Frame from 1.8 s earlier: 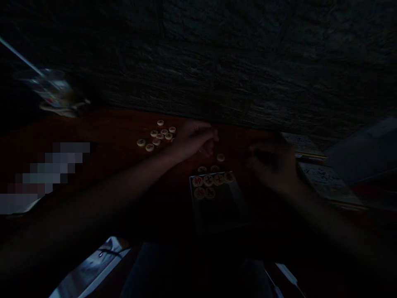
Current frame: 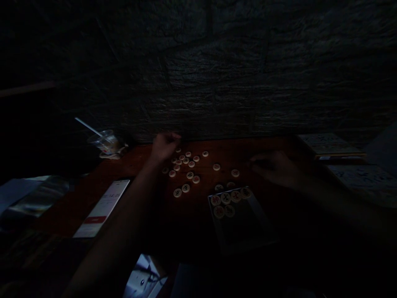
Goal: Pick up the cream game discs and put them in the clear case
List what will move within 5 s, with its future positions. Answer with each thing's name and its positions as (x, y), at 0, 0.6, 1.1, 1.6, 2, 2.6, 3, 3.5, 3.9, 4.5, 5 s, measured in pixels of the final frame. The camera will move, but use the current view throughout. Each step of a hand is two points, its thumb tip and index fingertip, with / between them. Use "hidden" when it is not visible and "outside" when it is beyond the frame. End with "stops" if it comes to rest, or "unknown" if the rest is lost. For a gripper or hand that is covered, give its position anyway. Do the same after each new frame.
cream game disc with dark character: (166, 171) (166, 171) (166, 171) (186, 166) (206, 162) (244, 153) (244, 158) stops
left hand: (178, 142)/(180, 139) (176, 151)/(173, 151) (176, 163)/(173, 160) (178, 162)/(177, 160) (223, 147)/(222, 144) (246, 157)/(248, 150) (247, 160)/(247, 151) (251, 167)/(252, 154) (250, 165)/(250, 153) (249, 158)/(247, 151) (252, 165)/(254, 156)
right hand: (249, 164)/(247, 168) (248, 165)/(249, 170) (248, 165)/(247, 169) (248, 165)/(247, 171) (249, 160)/(245, 164) (244, 156)/(243, 156) (243, 157)/(243, 160) (243, 157)/(246, 163) (242, 158)/(244, 158) (243, 161)/(243, 159) (244, 156)/(248, 162)

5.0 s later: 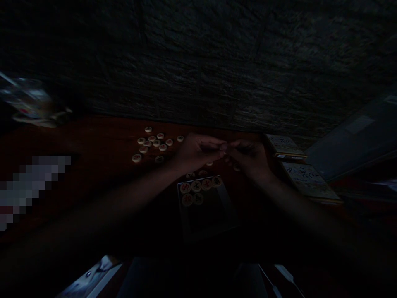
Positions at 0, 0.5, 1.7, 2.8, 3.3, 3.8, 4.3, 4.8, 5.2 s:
left hand: (228, 155)/(230, 146) (229, 158)/(229, 148) (230, 148)/(228, 139) (227, 147)/(225, 139) (226, 145)/(225, 139) (226, 145)/(222, 141) (225, 148)/(222, 141) (228, 147)/(224, 145) (229, 152)/(223, 149)
right hand: (222, 145)/(223, 152) (218, 148)/(223, 151) (227, 141)/(223, 145) (221, 152)/(222, 140) (222, 152)/(223, 140) (220, 151)/(223, 141) (220, 152)/(223, 141) (219, 155)/(223, 144) (223, 156)/(221, 147)

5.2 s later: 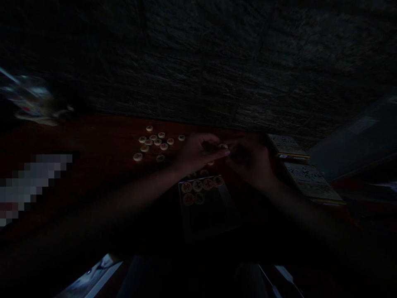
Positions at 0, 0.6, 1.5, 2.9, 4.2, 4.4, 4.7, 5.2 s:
left hand: (231, 152)/(225, 149) (225, 145)/(227, 143) (229, 145)/(230, 144) (231, 149)/(234, 143) (225, 148)/(226, 139) (226, 144)/(226, 139) (231, 150)/(228, 143) (230, 149)/(228, 146)
right hand: (225, 155)/(223, 147) (222, 152)/(221, 144) (223, 145)/(226, 152) (225, 144)/(236, 155) (222, 147)/(221, 146) (223, 148)/(221, 146) (220, 148)/(223, 150) (222, 145)/(225, 154)

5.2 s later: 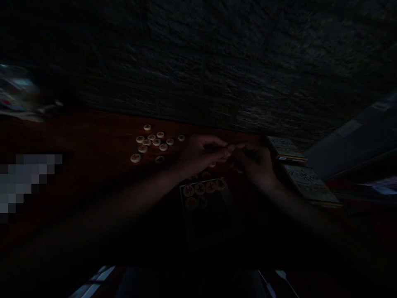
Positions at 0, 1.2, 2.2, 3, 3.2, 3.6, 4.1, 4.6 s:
right hand: (226, 147)/(228, 156) (225, 151)/(226, 147) (225, 149)/(227, 150) (225, 148)/(226, 150) (226, 149)/(226, 150) (226, 150)/(227, 151) (227, 151)/(228, 150) (227, 149)/(229, 153)

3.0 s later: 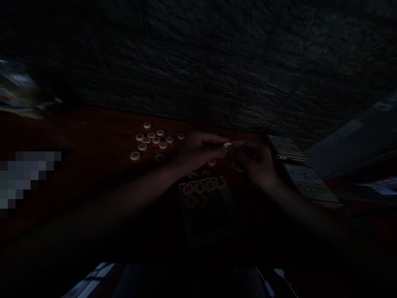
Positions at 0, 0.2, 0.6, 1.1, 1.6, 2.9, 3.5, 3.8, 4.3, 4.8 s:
left hand: (232, 148)/(230, 140) (233, 148)/(230, 140) (232, 151)/(231, 142) (232, 148)/(232, 142) (233, 152)/(232, 143) (229, 149)/(233, 144) (227, 155)/(236, 150) (228, 147)/(232, 143) (231, 148)/(228, 142) (230, 146)/(227, 141)

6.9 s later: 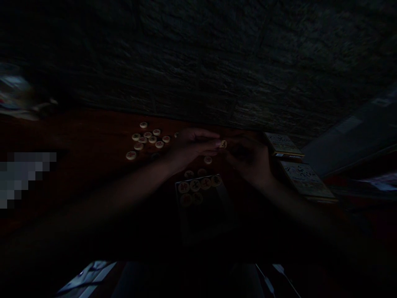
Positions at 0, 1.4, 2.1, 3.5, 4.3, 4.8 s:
cream game disc with dark character: (223, 144) hidden (197, 197) stops
cream game disc: hidden hidden (189, 151) (187, 146) stops
left hand: (224, 142)/(221, 138) (203, 124)/(209, 134) (170, 80)/(178, 89) (189, 149)/(189, 149) (187, 144)/(191, 145) (187, 144)/(191, 144)
right hand: (222, 151)/(221, 142) (201, 201)/(197, 201) (231, 144)/(224, 142) (223, 150)/(217, 150) (221, 152)/(215, 151) (221, 153)/(215, 152)

